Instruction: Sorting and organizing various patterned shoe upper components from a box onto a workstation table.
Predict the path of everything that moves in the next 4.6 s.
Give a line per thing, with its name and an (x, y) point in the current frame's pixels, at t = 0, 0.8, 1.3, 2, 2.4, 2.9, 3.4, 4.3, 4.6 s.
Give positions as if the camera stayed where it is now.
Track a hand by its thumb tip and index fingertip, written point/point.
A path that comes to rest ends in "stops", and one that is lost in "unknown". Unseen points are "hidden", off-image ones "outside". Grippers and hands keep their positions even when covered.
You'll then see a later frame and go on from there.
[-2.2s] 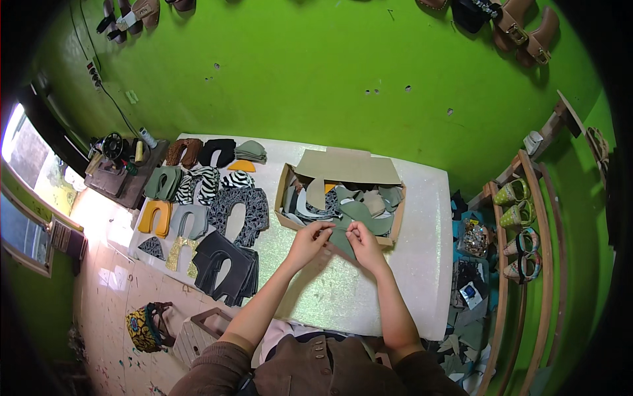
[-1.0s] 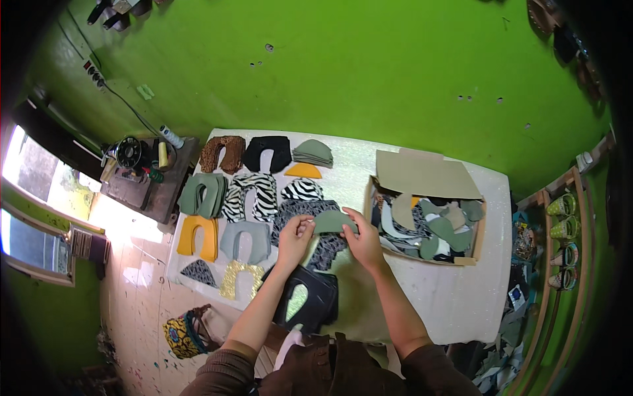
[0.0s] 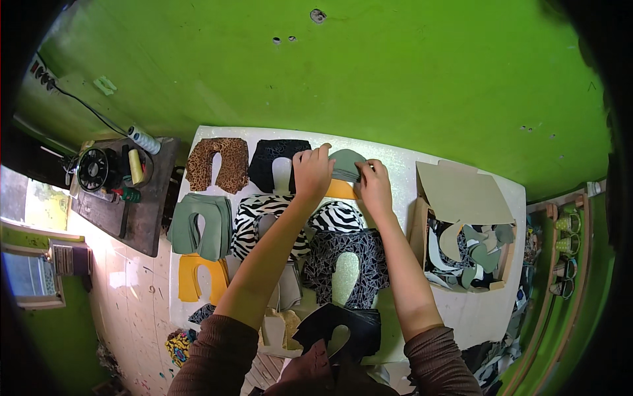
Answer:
small bunch of green half-moon pieces: hidden hidden hidden (462, 251) (474, 258) (461, 240) (470, 236) (457, 250) (429, 252)
left hand: (332, 161)/(328, 148) (338, 188)/(341, 164) (411, 260)/(419, 236) (453, 269)/(451, 261) (464, 256)/(454, 237) (454, 237)/(453, 231) (441, 236)/(443, 230) (450, 253)/(451, 242) (414, 253)/(417, 244)
right hand: (364, 175)/(359, 164) (353, 192)/(352, 171) (425, 267)/(427, 248) (457, 253)/(459, 246) (478, 259)/(480, 244) (469, 237)/(474, 222) (488, 235)/(483, 226) (458, 247)/(463, 230) (436, 247)/(432, 236)

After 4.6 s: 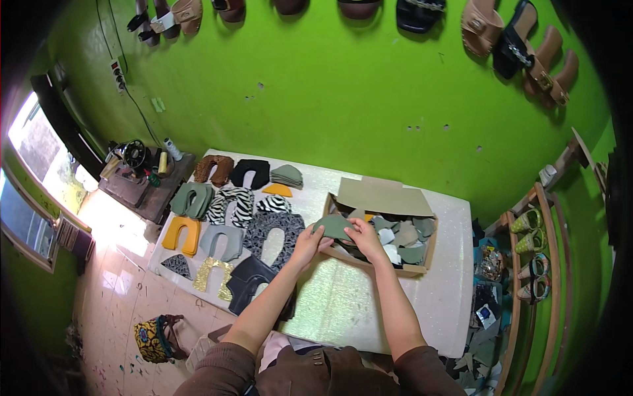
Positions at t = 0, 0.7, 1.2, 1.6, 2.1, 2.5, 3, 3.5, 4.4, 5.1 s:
small bunch of green half-moon pieces: (334, 227) (290, 174) (291, 174) (291, 175) (287, 171) stops
green half-moon piece: hidden hidden hidden hidden hidden hidden hidden hidden (388, 232) (342, 221)
left hand: (321, 226)/(328, 223) (279, 175)/(280, 176) (280, 175)/(279, 177) (289, 189)/(289, 174) (295, 192)/(298, 177) (350, 225)/(351, 212) (383, 249)/(380, 246) (384, 244)/(380, 241) (379, 234)/(379, 239) (326, 226)/(328, 228)
right hand: (345, 227)/(343, 221) (306, 179)/(306, 176) (304, 179)/(300, 174) (291, 191)/(299, 177) (303, 190)/(306, 176) (351, 226)/(354, 212) (395, 256)/(390, 248) (406, 251)/(402, 247) (397, 237)/(395, 236) (356, 226)/(358, 221)

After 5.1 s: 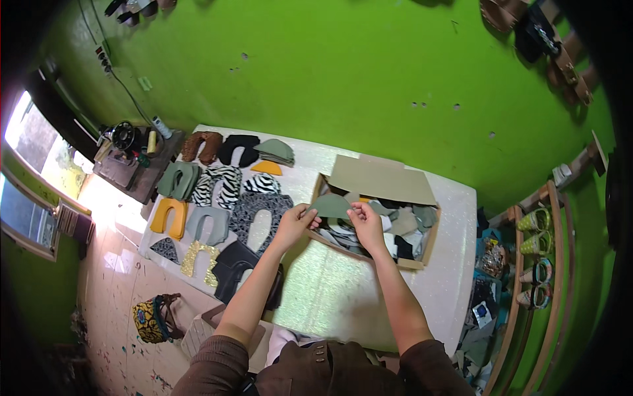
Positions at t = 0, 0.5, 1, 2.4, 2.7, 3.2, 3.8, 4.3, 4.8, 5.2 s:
green half-moon piece: (331, 206) (275, 163) (277, 151) (273, 148) (273, 148) (273, 148) (273, 148) hidden hidden hidden
green half-moon piece: hidden hidden hidden (345, 211) (351, 226) (332, 211) (273, 173) (273, 148) stops
left hand: (315, 210)/(317, 213) (261, 167)/(263, 169) (265, 154)/(263, 154) (333, 216)/(337, 210) (344, 216)/(341, 199) (318, 208)/(321, 203) (265, 178)/(265, 173) (264, 152)/(265, 144) (268, 152)/(270, 145) (276, 166)/(276, 155)
right hand: (347, 211)/(350, 206) (290, 170)/(286, 167) (292, 159)/(289, 156) (349, 220)/(354, 217) (361, 214)/(357, 218) (347, 206)/(343, 204) (292, 176)/(287, 171) (289, 159)/(285, 153) (291, 162)/(290, 154) (287, 176)/(285, 157)

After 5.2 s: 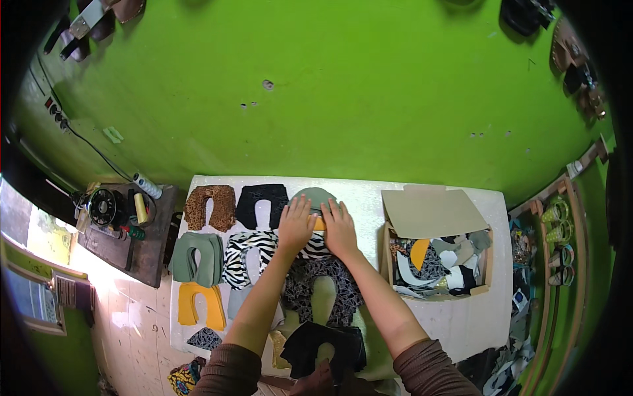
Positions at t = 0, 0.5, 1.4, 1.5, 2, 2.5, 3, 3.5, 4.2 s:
small bunch of green half-moon pieces: hidden hidden hidden hidden (476, 235) (455, 256) (442, 261) (447, 261) (449, 269)
left hand: (313, 215)/(308, 201) (366, 268)/(363, 250) (467, 248)/(463, 244) (470, 247)/(465, 244) (464, 253)/(461, 247) (451, 257)/(448, 253) (438, 263)/(438, 260) (447, 268)/(444, 261) (444, 272)/(442, 263)
right hand: (329, 225)/(323, 204) (372, 272)/(372, 253) (475, 246)/(481, 233) (473, 242)/(480, 230) (476, 242)/(478, 236) (464, 254)/(464, 240) (452, 259)/(453, 246) (456, 268)/(452, 258) (455, 273)/(451, 264)

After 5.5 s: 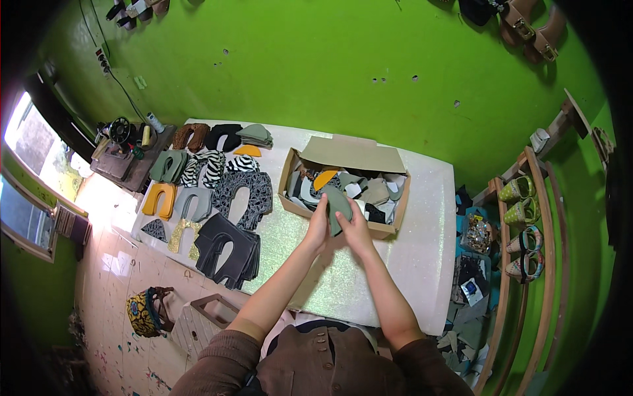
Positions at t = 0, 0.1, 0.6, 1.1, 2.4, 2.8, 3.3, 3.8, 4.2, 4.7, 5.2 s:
small bunch of green half-moon pieces: (336, 208) (335, 209) (315, 211) (258, 175) (264, 139) hidden hidden hidden hidden hidden hidden
stack of green half-moon pieces: (255, 136) (255, 136) (255, 136) (255, 136) (260, 139) (260, 139) (261, 143) (259, 145) (267, 134) stops
left hand: (322, 194)/(335, 195) (320, 195)/(334, 196) (306, 199)/(306, 195) (247, 175)/(248, 172) (249, 133)/(250, 133) (249, 133)/(255, 134) (253, 143)/(253, 138) (251, 145)/(252, 137) (260, 136)/(260, 127) (263, 148)/(264, 129) (247, 152)/(249, 142)
right hand: (337, 212)/(342, 196) (338, 212)/(343, 195) (321, 204)/(317, 189) (265, 177)/(267, 166) (277, 138)/(280, 135) (275, 135)/(280, 136) (266, 144)/(280, 143) (261, 147)/(272, 146) (268, 131)/(277, 137) (272, 135)/(283, 128) (267, 138)/(271, 129)

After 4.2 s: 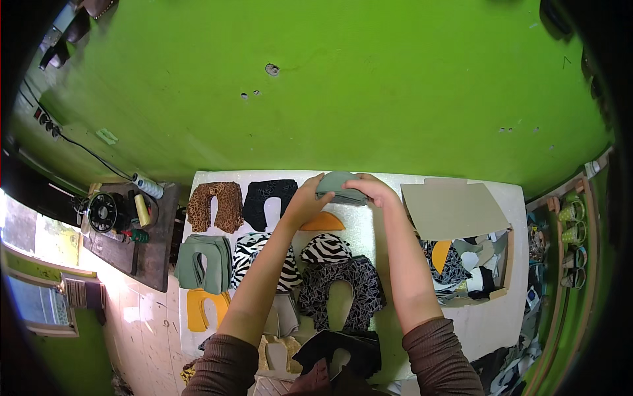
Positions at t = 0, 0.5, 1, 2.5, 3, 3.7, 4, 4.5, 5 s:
yellow half-moon piece: (323, 222) (323, 222) (328, 221) (345, 221) stops
stack of zebra-print half-moon pieces: (325, 248) (325, 248) (325, 248) (331, 245) (333, 243) (332, 244) (337, 242) stops
left hand: (332, 193)/(322, 175) (334, 205)/(328, 176) (318, 220)/(315, 204) (315, 251)/(312, 235) (319, 250)/(315, 229) (318, 249)/(316, 226) (324, 248)/(317, 222) (333, 256)/(322, 230) (333, 262)/(325, 238)
right hand: (343, 185)/(347, 184) (346, 187)/(353, 170) (351, 201)/(353, 186) (338, 242)/(351, 231) (336, 244)/(348, 237) (335, 242)/(345, 231) (340, 236)/(347, 224) (352, 239)/(360, 222) (346, 246)/(352, 221)

